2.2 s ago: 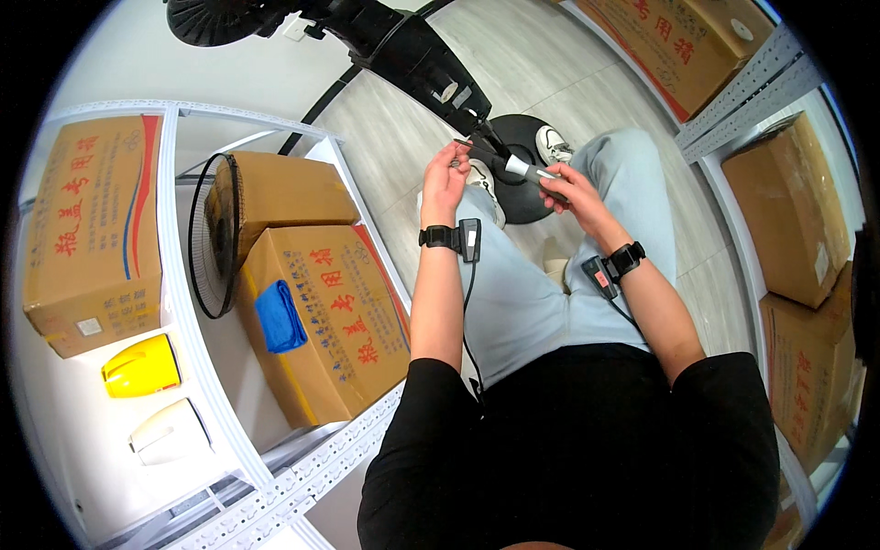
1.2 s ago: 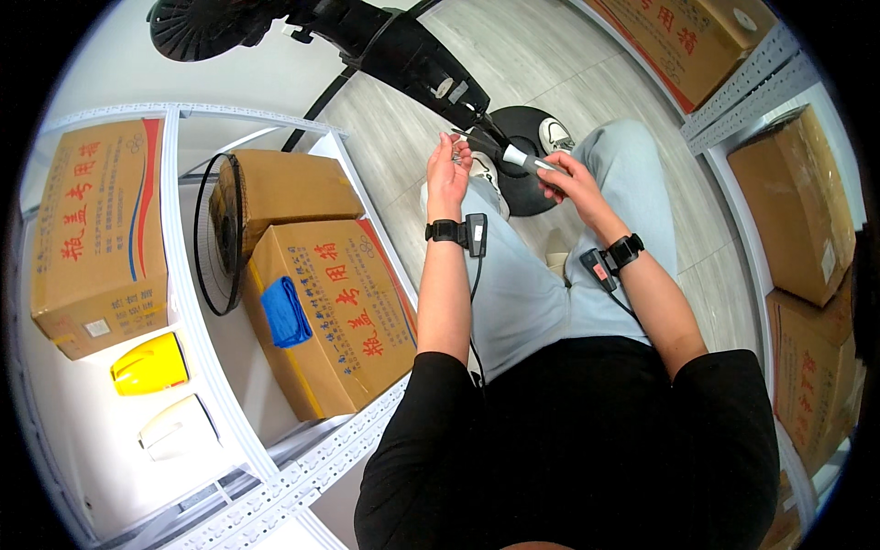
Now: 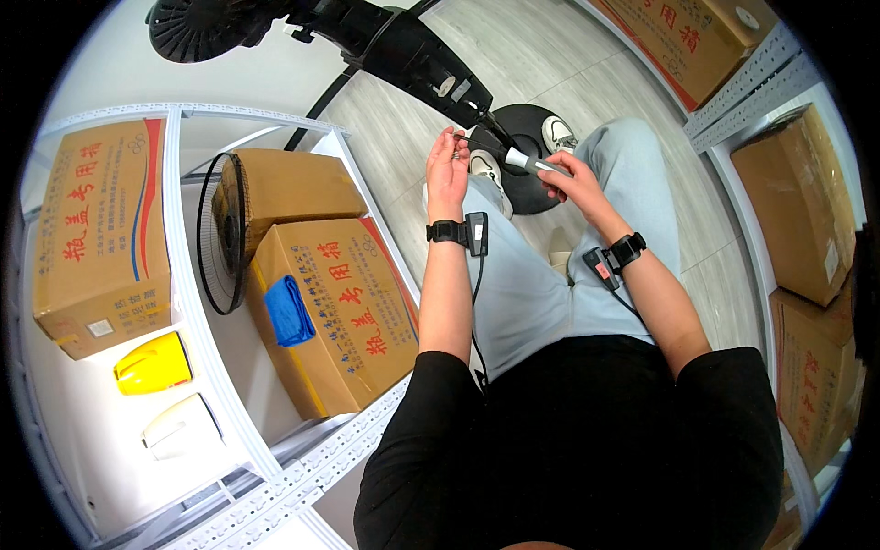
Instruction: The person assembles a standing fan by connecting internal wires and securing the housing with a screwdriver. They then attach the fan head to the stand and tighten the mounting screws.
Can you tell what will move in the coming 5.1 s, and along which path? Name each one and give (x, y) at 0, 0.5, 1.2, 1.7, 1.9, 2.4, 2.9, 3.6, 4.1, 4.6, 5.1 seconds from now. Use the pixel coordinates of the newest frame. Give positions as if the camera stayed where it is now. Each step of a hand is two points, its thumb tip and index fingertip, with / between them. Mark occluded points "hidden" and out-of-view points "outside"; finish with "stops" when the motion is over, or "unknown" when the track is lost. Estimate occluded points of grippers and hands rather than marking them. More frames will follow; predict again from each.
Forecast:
grey and white screwdriver: (518, 158) (518, 161) (521, 151) (503, 51) (489, 46) (466, 36) (458, 31) (457, 33) (465, 31) (462, 32) (456, 34)
handful of small screws: (457, 154) (455, 155) (452, 139) (424, 51) (428, 48) hidden hidden hidden hidden hidden hidden
left hand: (446, 135)/(451, 128) (444, 137)/(450, 131) (437, 120)/(448, 112) (403, 26)/(413, 13) (409, 25)/(413, 13) (403, 81)/(409, 67) (392, 37)/(367, 27) (398, 33)/(380, 31) stops
right hand: (541, 172)/(544, 171) (541, 175)/(544, 170) (547, 178)/(556, 156) (547, 89)/(549, 50) (529, 83)/(539, 52) (502, 55)/(513, 47) (487, 58)/(509, 29) (489, 51)/(509, 24) (495, 48)/(520, 24) (496, 47)/(518, 33) (501, 45)/(514, 29)

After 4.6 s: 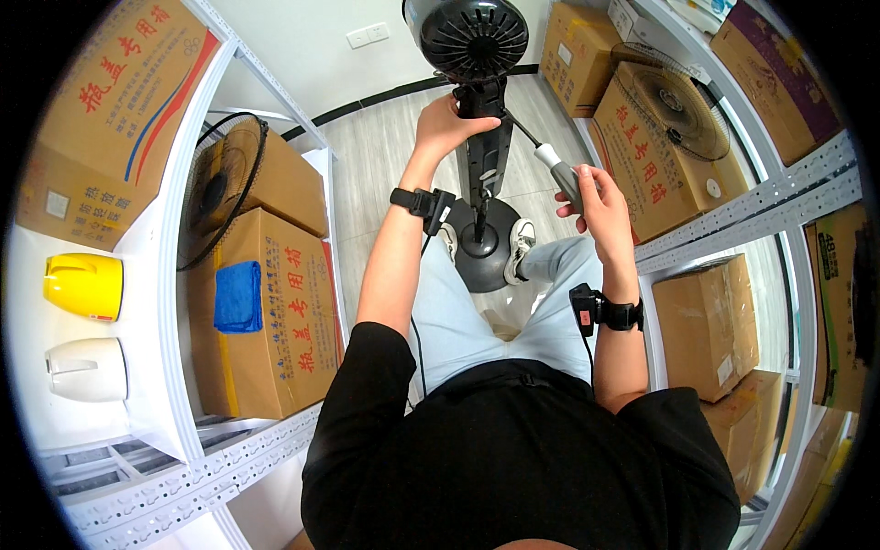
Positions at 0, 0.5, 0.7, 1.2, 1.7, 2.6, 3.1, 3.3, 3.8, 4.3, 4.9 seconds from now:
grey and white screwdriver: (546, 155) (544, 156) (546, 154) (545, 154) (546, 156) (545, 154) (543, 153) (542, 155) (542, 157) (570, 176) (517, 253)
left hand: (496, 124)/(478, 109) (496, 124)/(478, 108) (496, 126)/(477, 110) (495, 124)/(478, 109) (497, 125)/(478, 110) (494, 124)/(478, 110) (496, 125)/(478, 113) (496, 123)/(477, 110) (494, 124)/(476, 110) (465, 116)/(452, 107) (478, 215)/(482, 209)
right hand: (566, 179)/(571, 171) (569, 181)/(575, 170) (577, 173)/(574, 172) (569, 182)/(576, 168) (567, 185)/(577, 166) (568, 180)/(573, 170) (567, 180)/(569, 169) (573, 173)/(565, 174) (558, 180)/(557, 174) (583, 203)/(580, 196) (528, 269)/(525, 265)

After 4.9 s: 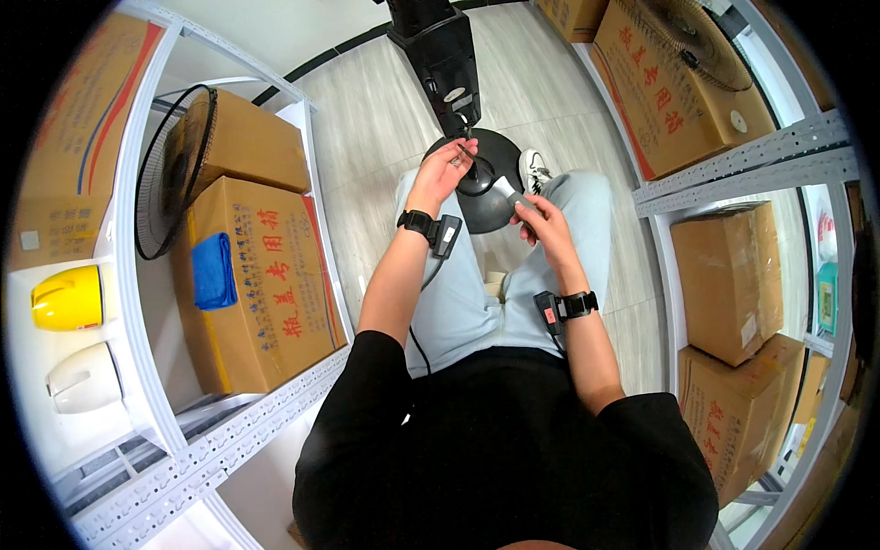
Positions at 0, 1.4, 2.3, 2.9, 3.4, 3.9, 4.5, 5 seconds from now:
grey and white screwdriver: (505, 188) (521, 184) (515, 167) (506, 157) stops
handful of small screws: (455, 162) (469, 158) (479, 146) (480, 150) stops
left hand: (458, 147)/(462, 140) (474, 136)/(480, 139) (483, 124)/(488, 123) (483, 128)/(491, 129) (488, 128)/(492, 130) stops
right hand: (518, 207)/(516, 203) (533, 206)/(533, 198) (521, 188)/(529, 179) (521, 166)/(516, 168) (520, 171)/(518, 171) (524, 169)/(518, 172) (517, 173)/(519, 171) (516, 174)/(521, 171)

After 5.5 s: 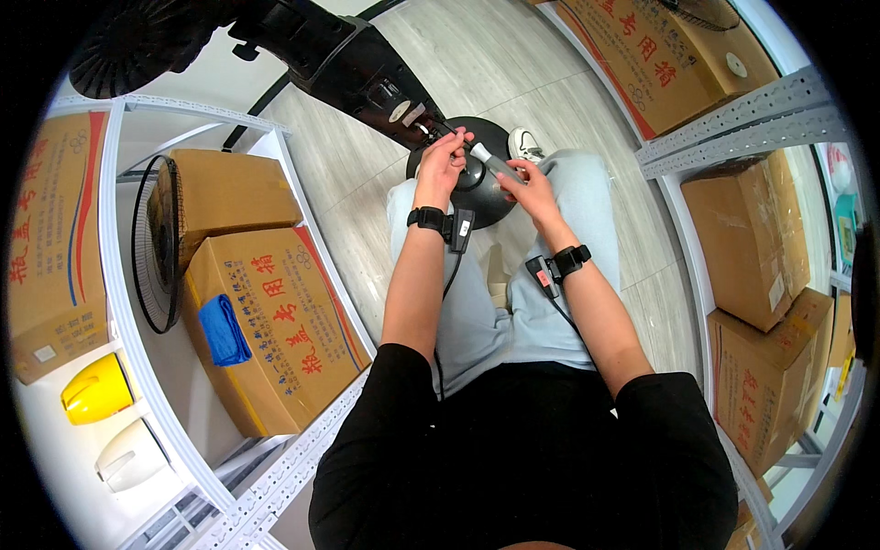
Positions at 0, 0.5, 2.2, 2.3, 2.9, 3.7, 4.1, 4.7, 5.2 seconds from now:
grey and white screwdriver: (483, 154) (481, 153) (482, 150) (481, 150) (504, 158) (489, 180) (489, 181) (483, 182) (474, 184)
handful of small screws: (452, 157) (447, 157) (423, 159) (421, 159) (423, 158) (421, 165) (420, 167) (420, 165) (416, 160)
left hand: (459, 133)/(464, 129) (448, 142)/(452, 132) (415, 148)/(425, 138) (415, 148)/(424, 138) (415, 144)/(424, 129) (421, 144)/(427, 134) (417, 144)/(425, 136) (415, 145)/(422, 137) (407, 142)/(417, 134)
right hand: (504, 165)/(505, 165) (501, 170)/(503, 168) (494, 172)/(500, 163) (494, 172)/(499, 163) (521, 180)/(524, 170) (510, 205)/(514, 187) (510, 206)/(516, 188) (507, 209)/(514, 185) (492, 213)/(499, 187)

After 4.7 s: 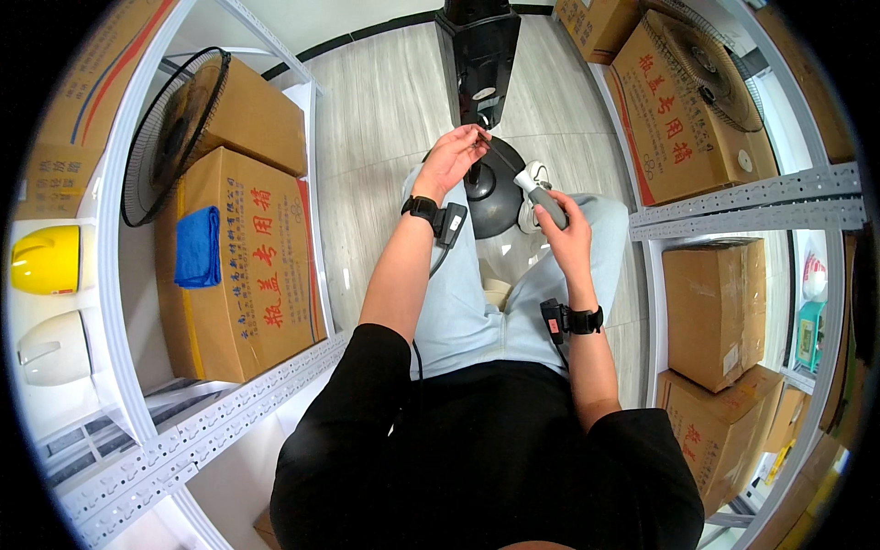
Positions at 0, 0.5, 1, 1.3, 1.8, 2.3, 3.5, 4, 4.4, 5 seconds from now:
grey and white screwdriver: (525, 181) (514, 181) (506, 174) (500, 161) stops
right hand: (538, 210)/(549, 193) (522, 211)/(534, 192) (514, 198)/(521, 187) (520, 178)/(514, 176) (516, 177)/(521, 169) stops

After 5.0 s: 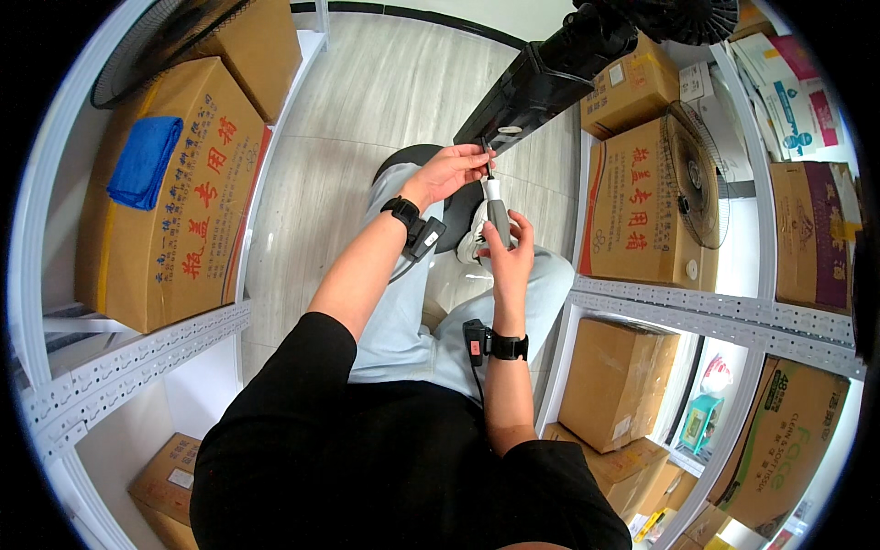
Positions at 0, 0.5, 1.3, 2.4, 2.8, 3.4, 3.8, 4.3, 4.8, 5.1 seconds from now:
grey and white screwdriver: (492, 191) (492, 190) (492, 189) (490, 190) (491, 190) (493, 190) (492, 191) (495, 208) (503, 221) (503, 225)
right hand: (498, 220)/(508, 213) (500, 221)/(506, 215) (506, 218)/(503, 213) (494, 222)/(501, 215) (496, 222)/(504, 215) (498, 219)/(505, 211) (494, 219)/(503, 211) (498, 236)/(501, 225) (506, 249)/(509, 239) (507, 253)/(512, 243)

